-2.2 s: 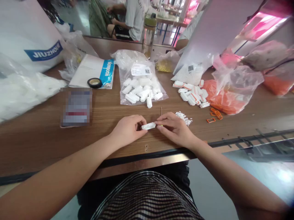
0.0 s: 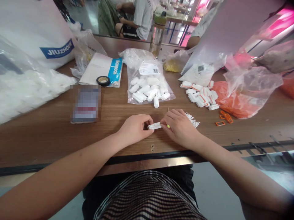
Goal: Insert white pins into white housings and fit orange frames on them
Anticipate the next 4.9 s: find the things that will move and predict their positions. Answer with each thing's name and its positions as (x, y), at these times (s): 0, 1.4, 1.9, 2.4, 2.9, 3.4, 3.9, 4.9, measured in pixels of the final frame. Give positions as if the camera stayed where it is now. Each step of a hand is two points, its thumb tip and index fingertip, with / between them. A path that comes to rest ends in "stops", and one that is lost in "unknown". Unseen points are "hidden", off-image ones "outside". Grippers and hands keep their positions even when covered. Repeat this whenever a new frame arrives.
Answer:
small green-handled screwdriver: (168, 121) (168, 121) (168, 121) (168, 121) (168, 121) (168, 121) (168, 121) (184, 103)
small white pin: hidden hidden (201, 123) (199, 122) (163, 125) hidden hidden hidden
right hand: (162, 122)/(163, 126) (201, 121)/(197, 120) (203, 122)/(203, 124) (203, 122)/(201, 123) (164, 124)/(165, 127) (161, 123)/(162, 127) (163, 127)/(161, 130) (177, 104)/(175, 106)

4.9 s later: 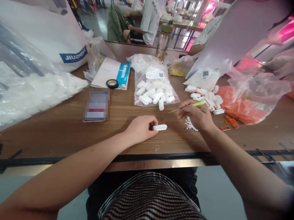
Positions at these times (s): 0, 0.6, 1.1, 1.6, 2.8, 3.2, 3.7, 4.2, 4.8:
small green-handled screwdriver: (189, 106) (178, 120) (178, 120) (175, 125) (178, 125) (177, 126) (175, 126) (179, 125) (178, 125)
right hand: (183, 107)/(180, 109) (168, 110)/(169, 124) (168, 111)/(169, 124) (164, 118)/(168, 131) (169, 116)/(168, 129) (167, 117)/(168, 131) (165, 117)/(168, 131) (170, 115)/(170, 129) (169, 115)/(170, 129)

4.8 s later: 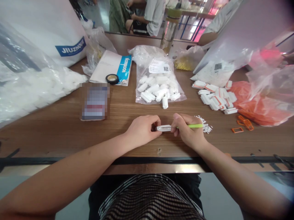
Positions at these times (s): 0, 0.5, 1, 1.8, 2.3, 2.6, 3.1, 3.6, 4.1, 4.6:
small green-handled screwdriver: (185, 126) (182, 132) (185, 127) (187, 128) (183, 128) (184, 128) (185, 126) (185, 123) (186, 125) (186, 128)
right hand: (174, 115)/(174, 131) (169, 122)/(173, 136) (175, 115)/(174, 130) (176, 116)/(175, 131) (172, 118)/(173, 133) (175, 116)/(173, 131) (176, 115)/(175, 130) (175, 113)/(174, 129) (176, 113)/(175, 129) (175, 116)/(175, 132)

